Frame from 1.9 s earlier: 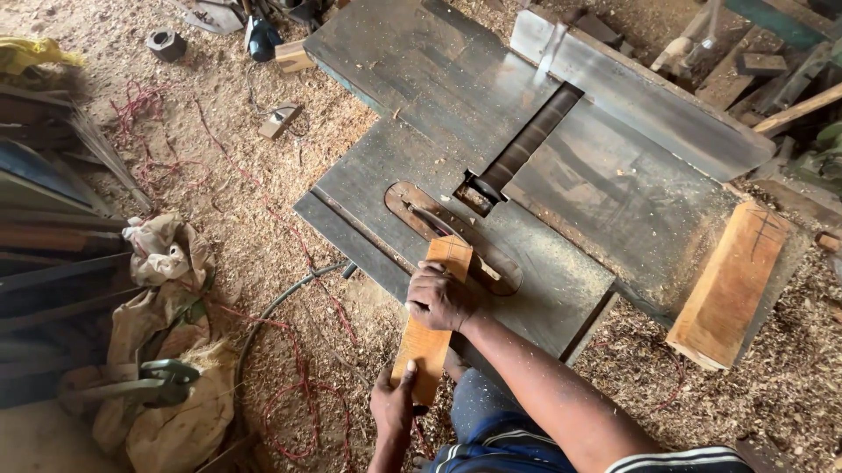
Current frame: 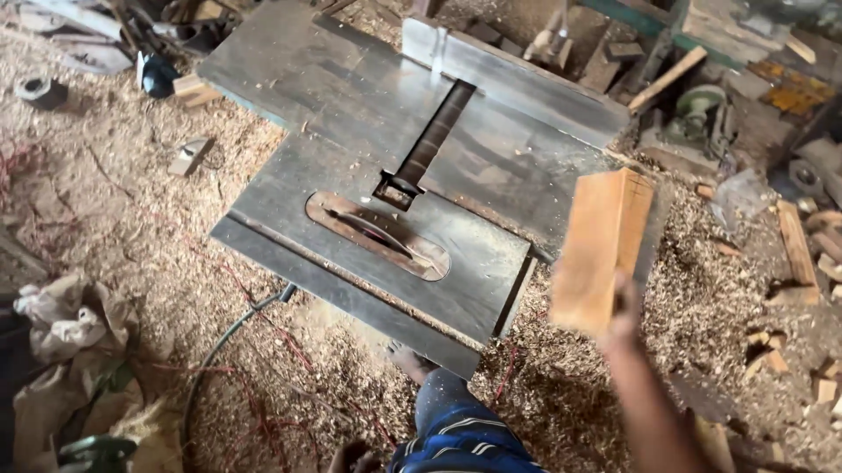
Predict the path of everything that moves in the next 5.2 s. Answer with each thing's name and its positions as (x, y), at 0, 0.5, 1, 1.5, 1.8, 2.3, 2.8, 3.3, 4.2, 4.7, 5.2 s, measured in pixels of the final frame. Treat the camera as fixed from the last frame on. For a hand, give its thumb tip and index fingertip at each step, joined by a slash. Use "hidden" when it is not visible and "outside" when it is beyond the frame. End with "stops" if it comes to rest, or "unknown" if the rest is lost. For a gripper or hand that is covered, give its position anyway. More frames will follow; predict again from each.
orange wooden block: (589, 252) (417, 338) (371, 323) (350, 315) (346, 312) (342, 310) (340, 306) (340, 306) (383, 336) (380, 334) (382, 346)
small wood offcut: hidden hidden hidden hidden hidden hidden hidden hidden hidden (468, 311) (537, 366)
left hand: (371, 450)/(359, 437) (385, 404)/(376, 392) (284, 368)/(291, 356) (291, 337)/(273, 332) (289, 335)/(269, 330) (286, 332)/(267, 329) (287, 335)/(262, 335) (285, 336)/(262, 337) (319, 366)/(292, 341) (320, 359)/(290, 336) (321, 373)/(301, 359)
right hand: (609, 301)/(579, 269) (420, 383)/(434, 380) (367, 358)/(363, 296) (347, 342)/(340, 285) (345, 346)/(340, 280) (346, 344)/(337, 280) (344, 338)/(333, 276) (343, 337)/(332, 279) (456, 315)/(451, 276) (462, 326)/(462, 300) (545, 377)/(535, 364)

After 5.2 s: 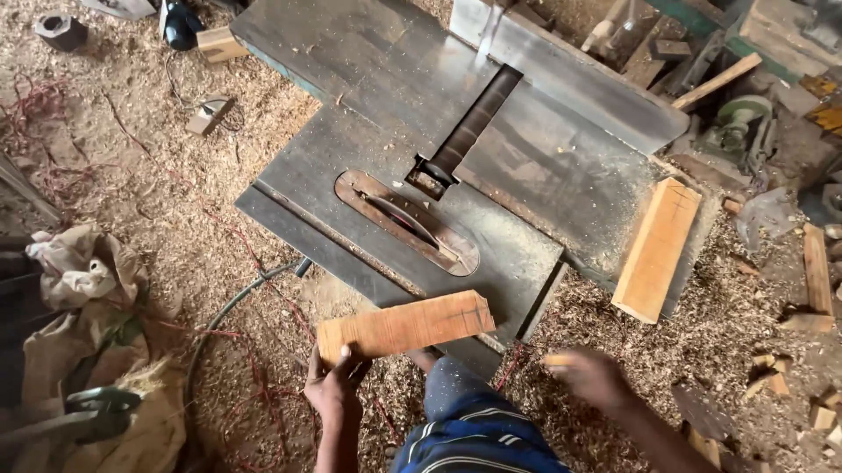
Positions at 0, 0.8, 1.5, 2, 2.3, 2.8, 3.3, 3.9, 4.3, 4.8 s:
orange wooden block: (405, 327) (380, 287) (365, 278) (361, 275) (405, 330) (422, 318) (421, 314) (422, 311) (420, 309) (416, 306)
left hand: (345, 349)/(323, 333) (331, 325)/(300, 319) (314, 312)/(287, 305) (301, 317)/(281, 319) (363, 380)/(353, 375) (397, 369)/(392, 366) (401, 366)/(394, 365) (407, 364)/(402, 364) (406, 363)/(394, 361) (402, 361)/(394, 357)
right hand: (565, 372)/(556, 359) (377, 323)/(370, 260) (363, 312)/(358, 252) (360, 316)/(350, 255) (398, 341)/(386, 295) (399, 301)/(409, 296) (397, 292)/(409, 293) (397, 291)/(410, 290) stops

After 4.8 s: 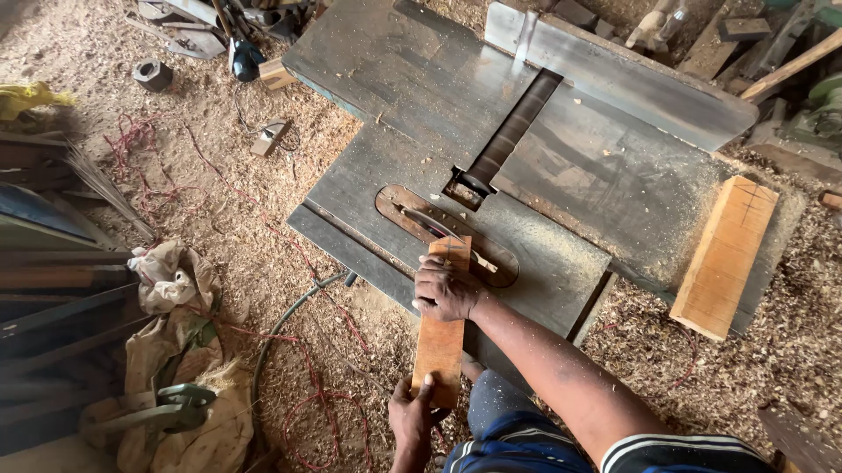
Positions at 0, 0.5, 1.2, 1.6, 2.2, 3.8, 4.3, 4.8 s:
orange wooden block: (442, 322) (446, 326) (457, 371) (452, 360) (450, 328) hidden hidden hidden
left hand: (428, 378)/(422, 373) (433, 381)/(426, 377) (421, 416)/(416, 405) (417, 411)/(406, 398) (438, 381)/(437, 381) unknown
right hand: (417, 302)/(430, 302) (421, 305)/(436, 308) (508, 318)/(510, 312) (505, 303)/(511, 300) (459, 331)/(473, 332) (635, 450)/(636, 446) (743, 315)/(765, 324) (710, 288)/(700, 278)

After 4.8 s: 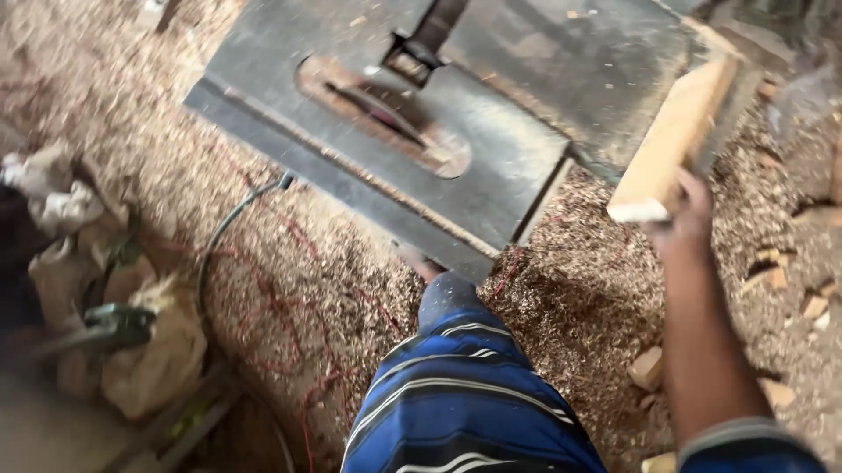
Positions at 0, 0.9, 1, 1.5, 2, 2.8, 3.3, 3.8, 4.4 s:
orange wooden block: (672, 141) (380, 251) (368, 247) (347, 214) (343, 207) (335, 201) (333, 200) (331, 197) (327, 196)
right hand: (669, 176)/(658, 166) (402, 296)/(393, 257) (385, 281)/(370, 229) (357, 254)/(346, 187) (353, 244)/(339, 175) (351, 236)/(334, 168) (350, 231)/(329, 170) (349, 230)/(327, 167) (347, 225)/(323, 166)

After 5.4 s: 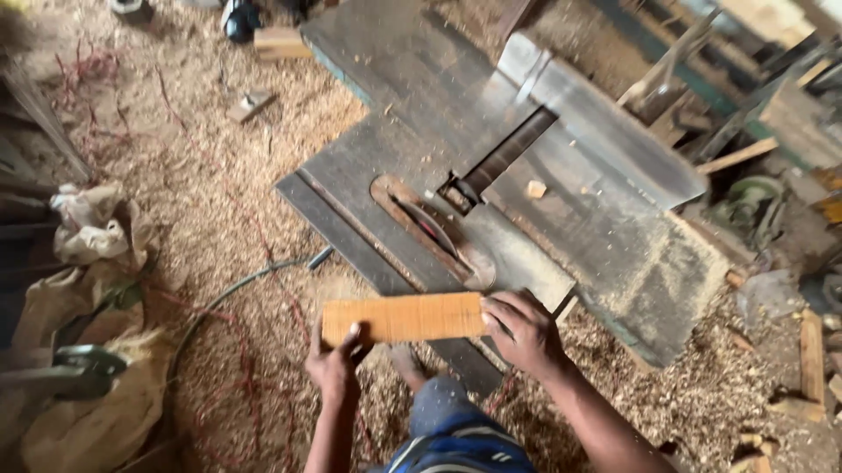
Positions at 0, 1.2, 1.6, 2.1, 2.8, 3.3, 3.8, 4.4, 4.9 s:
orange wooden block: (403, 318) (386, 296) (375, 279) (368, 267) (423, 327) (421, 314) (422, 305) (421, 299) (419, 296)
left hand: (354, 329)/(323, 310) (333, 321)/(307, 314) (320, 304)/(291, 299) (313, 290)/(284, 283) (395, 380)/(391, 379) (394, 362)/(387, 366) (399, 353)/(391, 354) (399, 348)/(389, 348) (399, 344)/(388, 343)
right hand: (488, 314)/(490, 299) (514, 318)/(525, 274) (365, 314)/(365, 250) (358, 302)/(359, 240) (411, 304)/(414, 301) (406, 281)/(412, 285) (405, 274)/(414, 277) (404, 269)/(412, 272) (401, 267)/(409, 269)

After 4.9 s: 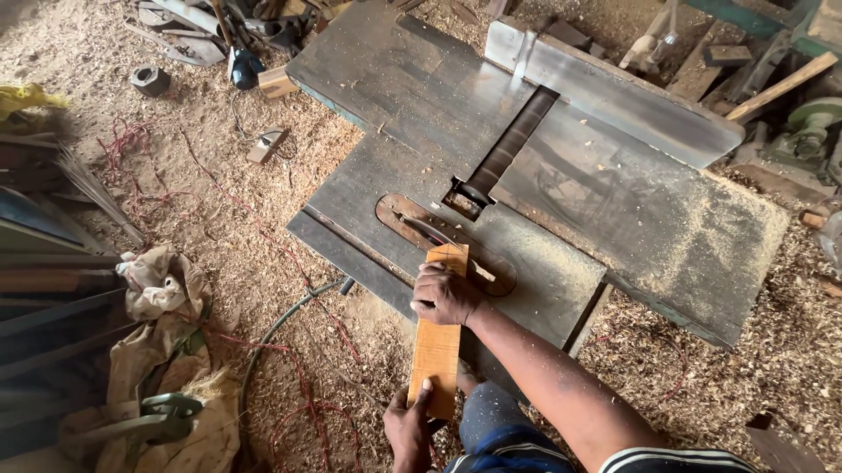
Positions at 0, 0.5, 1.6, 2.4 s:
orange wooden block: (438, 331) (440, 336) (450, 369) (430, 310)
left hand: (425, 385)/(417, 382) (426, 386)/(422, 386) (431, 422)/(424, 416) (426, 364)/(426, 367)
right hand: (413, 306)/(422, 306) (417, 302)/(429, 309) (519, 295)/(520, 290) (447, 311)/(455, 310)

